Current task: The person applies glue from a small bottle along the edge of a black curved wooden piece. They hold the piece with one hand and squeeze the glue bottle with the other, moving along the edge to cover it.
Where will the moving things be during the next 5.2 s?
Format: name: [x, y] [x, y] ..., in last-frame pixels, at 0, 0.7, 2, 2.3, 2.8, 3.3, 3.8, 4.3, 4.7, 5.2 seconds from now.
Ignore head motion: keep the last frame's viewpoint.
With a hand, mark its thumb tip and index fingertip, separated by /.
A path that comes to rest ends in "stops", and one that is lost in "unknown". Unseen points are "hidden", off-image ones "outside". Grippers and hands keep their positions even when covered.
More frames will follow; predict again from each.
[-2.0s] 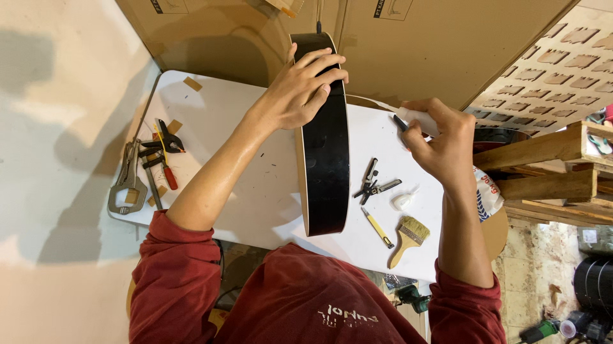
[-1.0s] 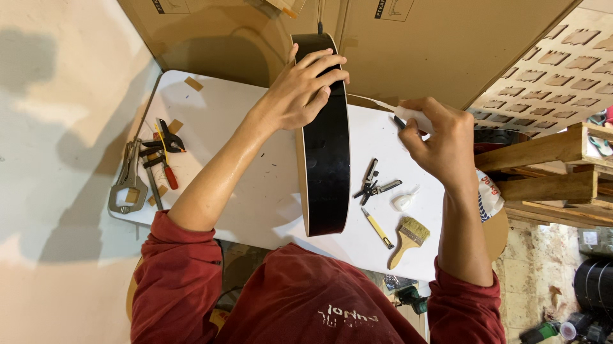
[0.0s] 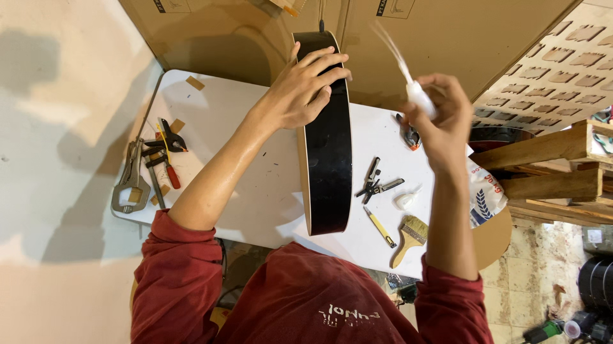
white glue bottle with long nozzle: [420, 98] [371, 95] [358, 96] [366, 57] [359, 55] [360, 52] [365, 75] [415, 143] [399, 142] [407, 140]
left hand: [326, 87]/[348, 80] [322, 87]/[349, 75] [319, 88]/[342, 79] [324, 97]/[345, 61] [318, 95]/[339, 61] [320, 96]/[340, 64] [320, 90]/[345, 70] [326, 92]/[350, 72] [330, 88]/[350, 70] [354, 119]/[347, 74]
right hand: [407, 101]/[419, 85] [358, 97]/[353, 87] [347, 98]/[341, 94] [344, 60]/[356, 62] [340, 64]/[351, 55] [344, 66]/[352, 52] [353, 83]/[358, 75] [404, 141]/[398, 129] [393, 142]/[388, 124] [400, 140]/[395, 122]

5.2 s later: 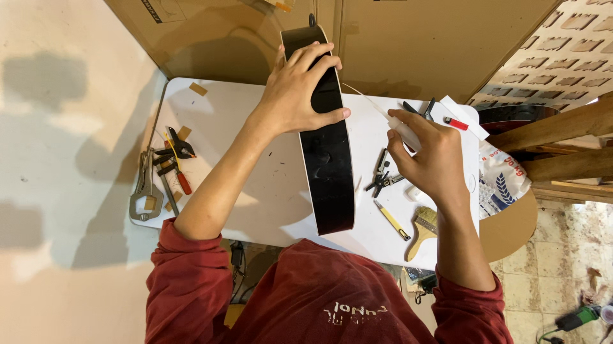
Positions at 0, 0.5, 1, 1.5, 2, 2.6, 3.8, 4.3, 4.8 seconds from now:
black curved wooden guitar body: [324, 135] [325, 135] [325, 136] [325, 136] [324, 136] [326, 136] [324, 124] [322, 118] [330, 129]
white glue bottle with long nozzle: [404, 133] [399, 136] [401, 134] [399, 132] [397, 135] [416, 117] hidden hidden [392, 81]
left hand: [348, 115]/[338, 68] [347, 113]/[338, 69] [349, 119]/[338, 68] [349, 119]/[338, 68] [349, 120]/[339, 67] [351, 118]/[340, 68] [326, 120]/[325, 74] [341, 163]/[341, 119] [340, 120]/[326, 92]
right hand: [397, 133]/[391, 114] [392, 137]/[386, 119] [395, 134]/[389, 117] [393, 130]/[389, 114] [392, 136]/[385, 119] [406, 118]/[405, 94] [358, 191]/[344, 193] [352, 171]/[362, 173] [375, 84]/[373, 74]

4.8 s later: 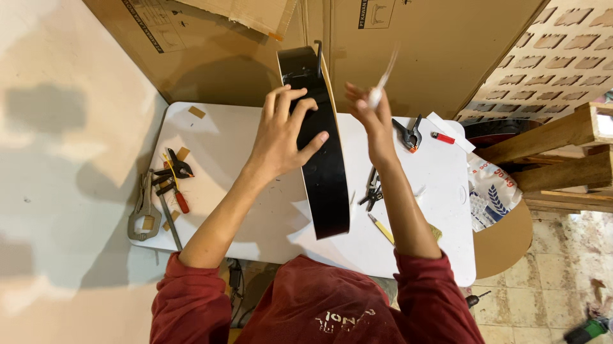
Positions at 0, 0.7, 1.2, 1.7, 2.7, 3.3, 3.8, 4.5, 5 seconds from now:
white glue bottle with long nozzle: [374, 98] [350, 99] [355, 103] [349, 111] [344, 106] [350, 109] stops
black metal hook-shaped clamp: [319, 53] [317, 57] [301, 50] [284, 93] [291, 55] stops
left hand: [327, 135]/[314, 110] [328, 69]/[321, 58] [329, 70]/[283, 74] [311, 83]/[286, 64] [325, 135]/[319, 84] [332, 136]/[332, 90] [333, 134]/[332, 97] [329, 113]/[332, 96] [325, 109]/[330, 97]
right hand: [358, 101]/[358, 93] [334, 103]/[340, 100] [338, 106]/[345, 103] [317, 133]/[339, 107] [326, 114]/[332, 103] [333, 116]/[338, 105] [334, 115]/[342, 108] stops

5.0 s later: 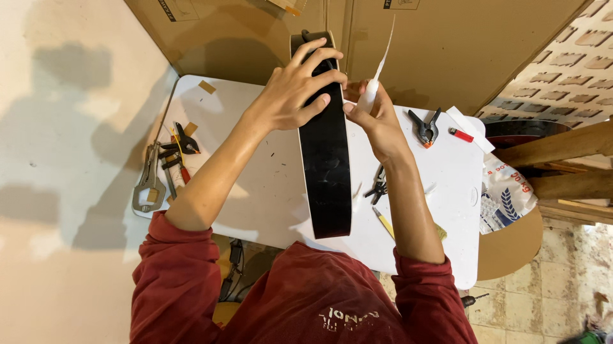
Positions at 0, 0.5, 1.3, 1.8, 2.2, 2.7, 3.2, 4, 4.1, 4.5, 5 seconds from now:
white glue bottle with long nozzle: [367, 97] [366, 92] [363, 91] [365, 94] [365, 93] [384, 102] [429, 116] [428, 118] [426, 118] [424, 121] [421, 121]
left hand: [335, 97]/[342, 84] [328, 104]/[345, 78] [328, 95]/[337, 80] [330, 96]/[339, 82] [325, 93]/[339, 84] [319, 85]/[337, 80] [315, 85]/[340, 79] [319, 84]/[339, 77] [317, 84]/[340, 77] stops
right hand: [344, 106]/[357, 94] [341, 100]/[360, 89] [339, 102]/[354, 87] [343, 105]/[358, 92] [344, 107]/[357, 92] [383, 120]/[377, 107] [434, 126]/[412, 114] [430, 125]/[413, 108] [430, 127]/[413, 109] stops

